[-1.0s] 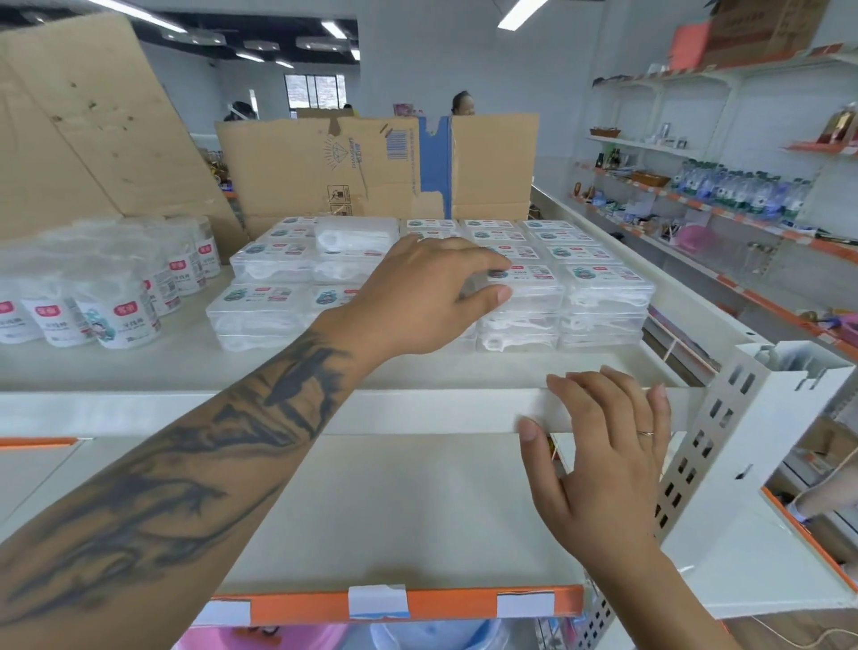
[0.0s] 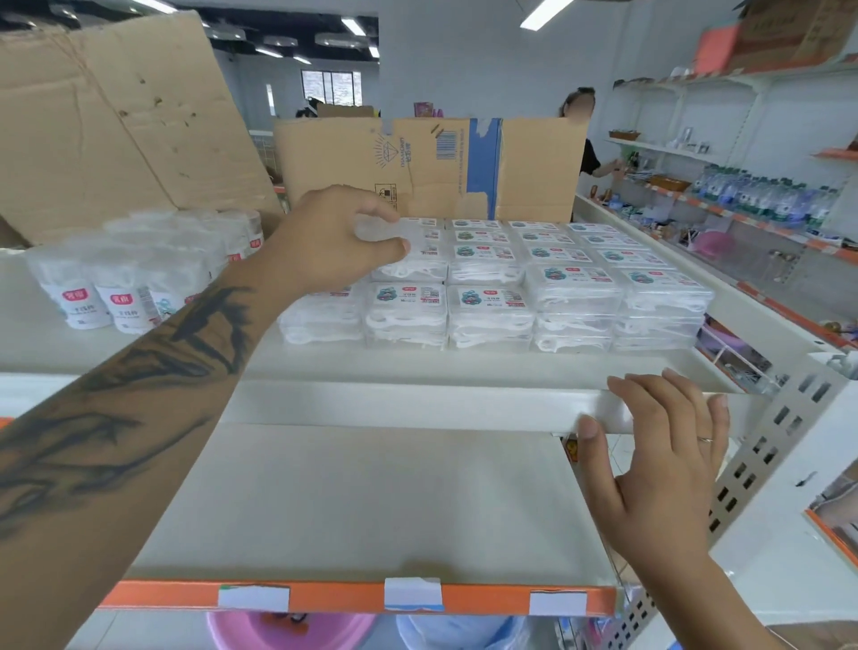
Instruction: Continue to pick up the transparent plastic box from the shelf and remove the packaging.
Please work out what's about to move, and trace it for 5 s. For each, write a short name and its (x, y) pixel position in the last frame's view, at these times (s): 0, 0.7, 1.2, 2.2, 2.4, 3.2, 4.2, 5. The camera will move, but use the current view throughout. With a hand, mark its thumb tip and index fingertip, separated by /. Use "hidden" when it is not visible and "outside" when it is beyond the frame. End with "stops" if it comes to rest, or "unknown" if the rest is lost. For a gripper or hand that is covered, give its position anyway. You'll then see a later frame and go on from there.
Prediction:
transparent plastic box of floss picks: (390, 240) (474, 375) (502, 353) (502, 341) (508, 280) (482, 284) stops
left hand: (408, 242)/(398, 219) (518, 412)/(492, 344) (494, 348)/(477, 313) (504, 378)/(466, 295) (452, 356)/(411, 289) (478, 314)/(470, 268) (510, 315)/(500, 254) (406, 325)/(359, 261)
right hand: (594, 417)/(612, 388) (518, 404)/(522, 371) (545, 413)/(576, 327) (510, 387)/(504, 308) (508, 312)/(504, 257) (580, 309)/(594, 255) (574, 344)/(596, 261) (571, 343)/(593, 267)

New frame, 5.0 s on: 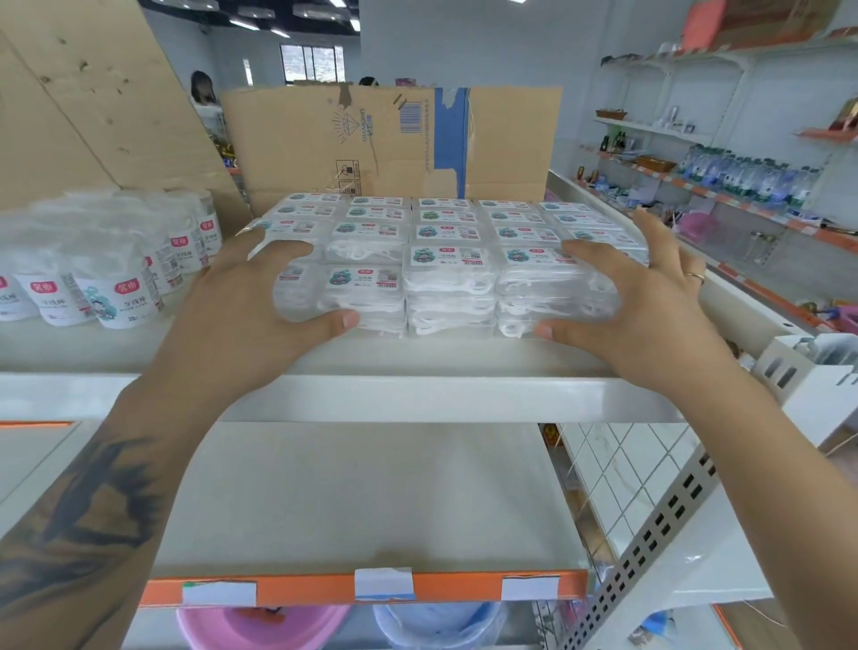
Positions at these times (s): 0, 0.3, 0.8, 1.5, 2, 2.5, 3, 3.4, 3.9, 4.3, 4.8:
left hand: (359, 311)/(311, 242) (358, 312)/(315, 246) (364, 311)/(312, 240) (395, 290)/(404, 257) (470, 274)/(483, 246) (491, 294)/(480, 244) (244, 280)/(228, 239) outside outside/(8, 225) outside/(15, 226) outside/(10, 221)
right hand: (536, 327)/(561, 247) (538, 328)/(561, 245) (536, 328)/(566, 240) (494, 307)/(521, 249) (552, 308)/(582, 245) (545, 310)/(577, 240) (323, 293)/(350, 207) (62, 279)/(95, 203) (86, 282)/(92, 243) (80, 280)/(84, 242) (5, 268)/(43, 206)

